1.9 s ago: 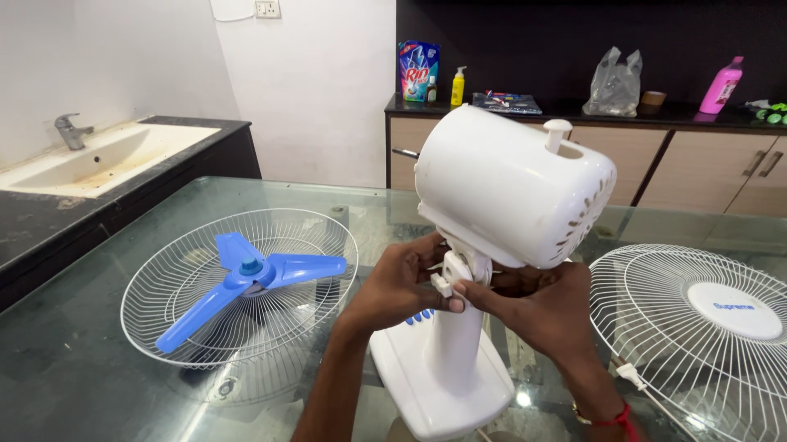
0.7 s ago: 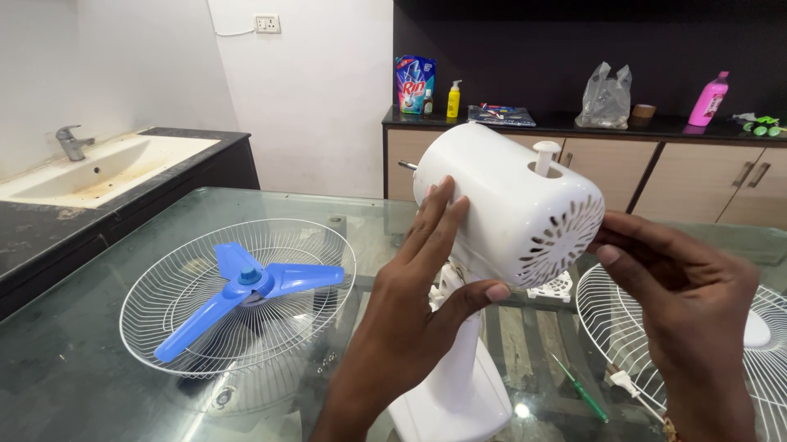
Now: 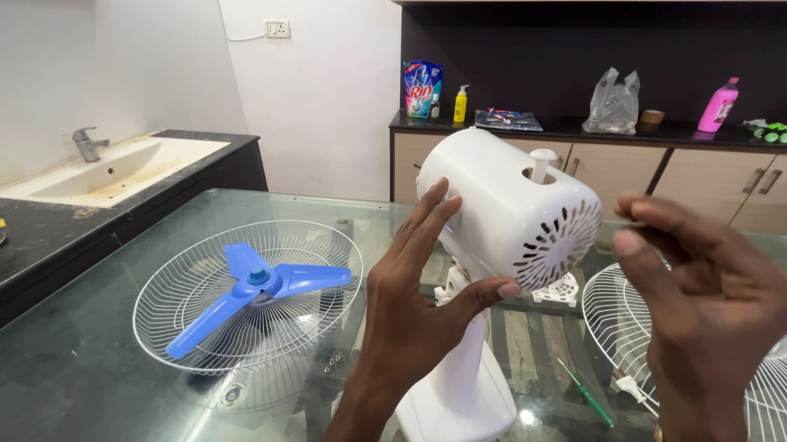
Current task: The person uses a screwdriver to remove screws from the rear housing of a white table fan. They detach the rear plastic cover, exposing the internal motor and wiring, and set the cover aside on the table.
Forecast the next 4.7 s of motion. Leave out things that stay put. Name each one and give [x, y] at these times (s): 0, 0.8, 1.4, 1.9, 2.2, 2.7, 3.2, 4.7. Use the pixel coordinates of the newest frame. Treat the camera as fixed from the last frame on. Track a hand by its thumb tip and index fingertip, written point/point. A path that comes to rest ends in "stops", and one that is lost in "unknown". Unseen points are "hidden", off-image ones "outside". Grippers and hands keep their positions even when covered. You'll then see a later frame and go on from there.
white table fan body: [487, 258] [490, 253] [487, 252] [492, 252] [495, 252] [488, 245] [478, 246] [466, 246]
left hand: [517, 297]/[456, 200] [529, 292]/[468, 185] [533, 294]/[475, 185] [538, 292]/[479, 183] [552, 301]/[477, 177] [593, 269]/[516, 155] [545, 187]/[519, 140] [524, 181]/[509, 147]
right hand: [625, 235]/[646, 203] [531, 146]/[557, 139] [529, 138]/[554, 153] [532, 143]/[552, 147] [555, 188]/[570, 136] [551, 228]/[609, 132] [552, 196]/[549, 130] [532, 189]/[534, 145]

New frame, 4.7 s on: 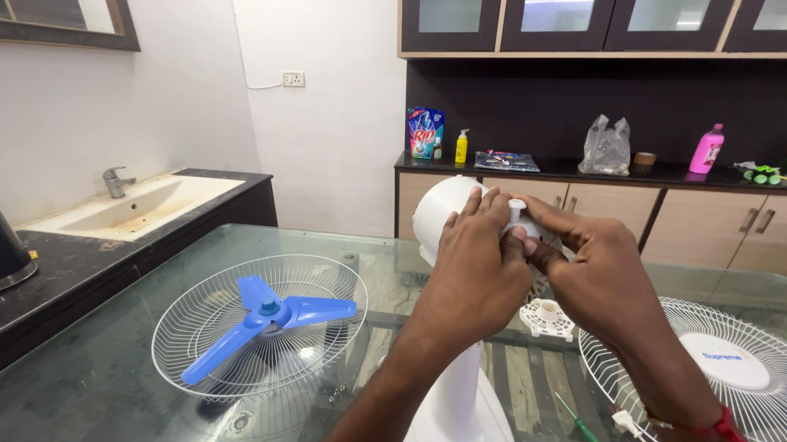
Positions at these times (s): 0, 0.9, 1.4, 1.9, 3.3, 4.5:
white table fan body: [465, 289] [464, 294] [466, 298] [465, 297] [471, 301] [472, 307]
left hand: [514, 232]/[502, 201] [527, 244]/[501, 204] [533, 256]/[496, 204] [537, 283]/[497, 207] [555, 246]/[505, 197] [532, 261]/[511, 201]
right hand: [523, 239]/[525, 199] [527, 242]/[516, 198] [532, 256]/[514, 204] [530, 247]/[505, 201] [532, 234]/[511, 197] [530, 239]/[525, 208]

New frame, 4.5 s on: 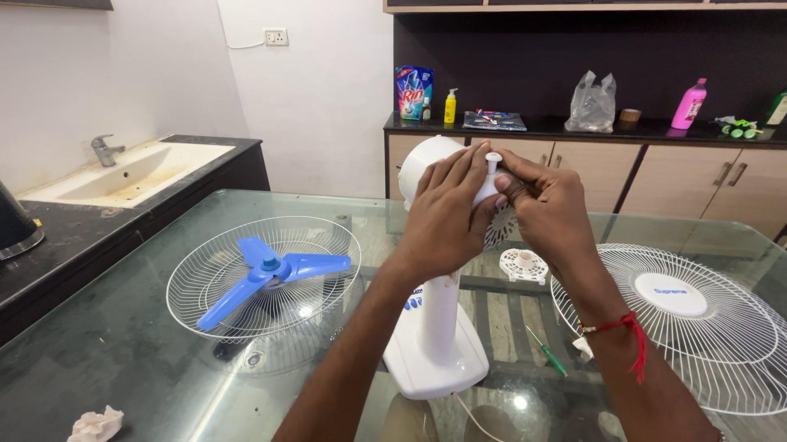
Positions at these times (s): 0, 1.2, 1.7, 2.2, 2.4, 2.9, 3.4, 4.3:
left hand: [499, 198]/[481, 144] [492, 223]/[469, 150] [500, 234]/[473, 153] [503, 218]/[472, 152] [505, 219]/[471, 145] [497, 236]/[474, 153] [502, 231]/[469, 152] [485, 210]/[478, 153]
right hand: [499, 179]/[495, 151] [491, 175]/[482, 147] [489, 179]/[474, 146] [502, 183]/[487, 148] [496, 176]/[484, 146] [494, 174]/[469, 143] [492, 186]/[473, 148] [489, 175]/[474, 150]

